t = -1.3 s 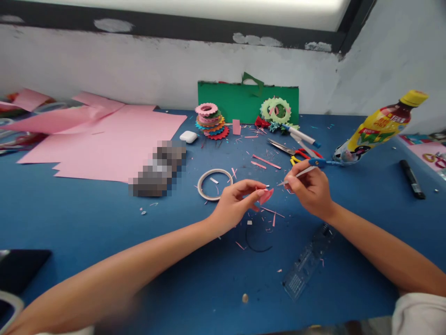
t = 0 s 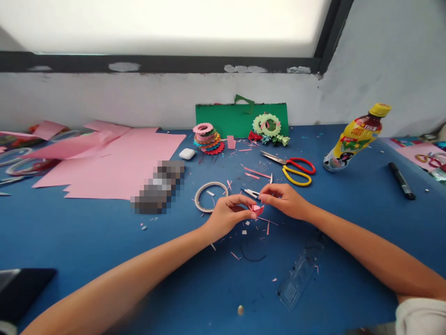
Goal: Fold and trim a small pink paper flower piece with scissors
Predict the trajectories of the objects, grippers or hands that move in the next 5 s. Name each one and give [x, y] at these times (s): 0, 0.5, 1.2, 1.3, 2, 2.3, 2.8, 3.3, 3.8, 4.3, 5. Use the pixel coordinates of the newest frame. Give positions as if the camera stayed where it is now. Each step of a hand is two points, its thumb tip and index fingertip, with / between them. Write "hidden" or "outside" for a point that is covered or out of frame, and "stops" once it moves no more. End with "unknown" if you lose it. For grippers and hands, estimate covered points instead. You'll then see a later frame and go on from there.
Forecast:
small folded pink paper piece: [257, 210] [259, 221] [259, 222] [259, 223] [260, 226] [257, 229] [257, 224] stops
left hand: [258, 215]/[254, 207] [260, 224]/[257, 221] [259, 228]/[259, 222] [258, 229]/[260, 223] [260, 231]/[257, 227] [259, 229]/[256, 227] [259, 225]/[257, 225] [256, 222]/[256, 220] [255, 223]/[257, 221] [260, 228]/[262, 226] [259, 223]/[262, 224]
right hand: [262, 198]/[260, 200] [262, 218]/[262, 220] [261, 221]/[263, 222] [261, 222]/[263, 223] [260, 227]/[264, 226] [261, 226]/[264, 229] [257, 220]/[261, 219] [257, 220]/[258, 219] [258, 221]/[257, 219] [262, 221]/[260, 222] [255, 226]/[254, 214]

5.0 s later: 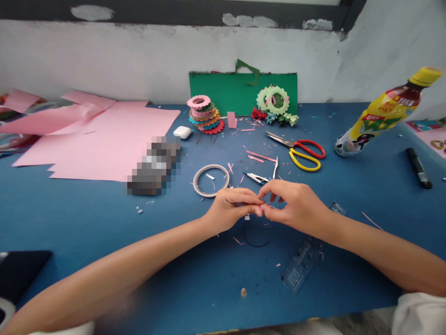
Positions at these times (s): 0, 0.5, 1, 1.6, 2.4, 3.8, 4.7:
small folded pink paper piece: [261, 209] [301, 293] [293, 257] [261, 191] [261, 195] [258, 181] [267, 203]
left hand: [265, 212]/[267, 212] [297, 300]/[304, 272] [291, 260]/[290, 255] [257, 196]/[257, 194] [258, 195]/[265, 193] [257, 185]/[256, 180] [262, 203]/[264, 204]
right hand: [259, 214]/[259, 201] [259, 204]/[255, 203] [261, 194]/[258, 192] [263, 196]/[260, 185] [263, 197]/[263, 195] [261, 191]/[260, 177] [260, 196]/[258, 184]

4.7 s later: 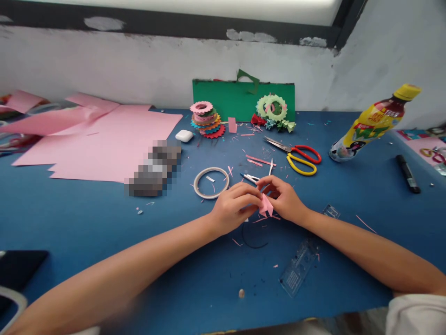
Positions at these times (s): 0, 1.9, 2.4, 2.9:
small folded pink paper piece: [266, 205] [261, 204] [249, 188] [223, 173]
scissors with red and yellow handles: [293, 154] [292, 154] [303, 136] [313, 162]
left hand: [261, 204]/[263, 206] [252, 211]/[255, 217] [240, 201]/[249, 185] [211, 186]/[215, 189]
right hand: [259, 197]/[257, 186] [298, 165]/[303, 154] [301, 150]/[304, 140] [305, 179]/[321, 157]

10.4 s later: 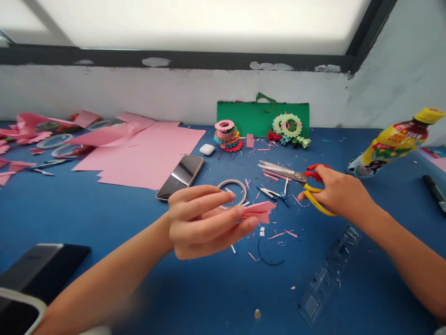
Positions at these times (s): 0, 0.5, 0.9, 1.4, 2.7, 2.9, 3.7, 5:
small folded pink paper piece: hidden hidden [288, 225] [285, 225] [275, 209] [274, 205] [275, 206] [277, 209]
scissors with red and yellow handles: [302, 180] [296, 193] stops
right hand: [302, 190]/[312, 176] [302, 199]/[301, 188] [300, 239]/[298, 223] [289, 238]/[289, 225] [278, 213]/[283, 205] [279, 209]/[281, 202] [279, 205]/[274, 204] [277, 207]/[279, 215]

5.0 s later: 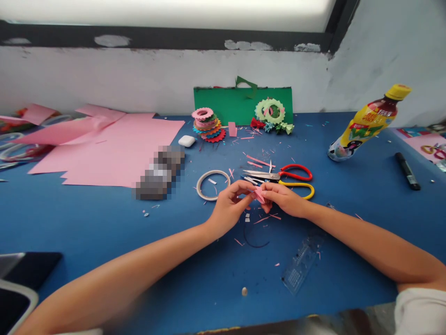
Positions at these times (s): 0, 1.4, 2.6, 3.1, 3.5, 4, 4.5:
right hand: [259, 192]/[262, 200] [255, 206]/[265, 196] [262, 191]/[260, 190] [261, 198]/[259, 194] [262, 196]/[260, 189] [261, 194]/[260, 190] [257, 199]/[260, 195]

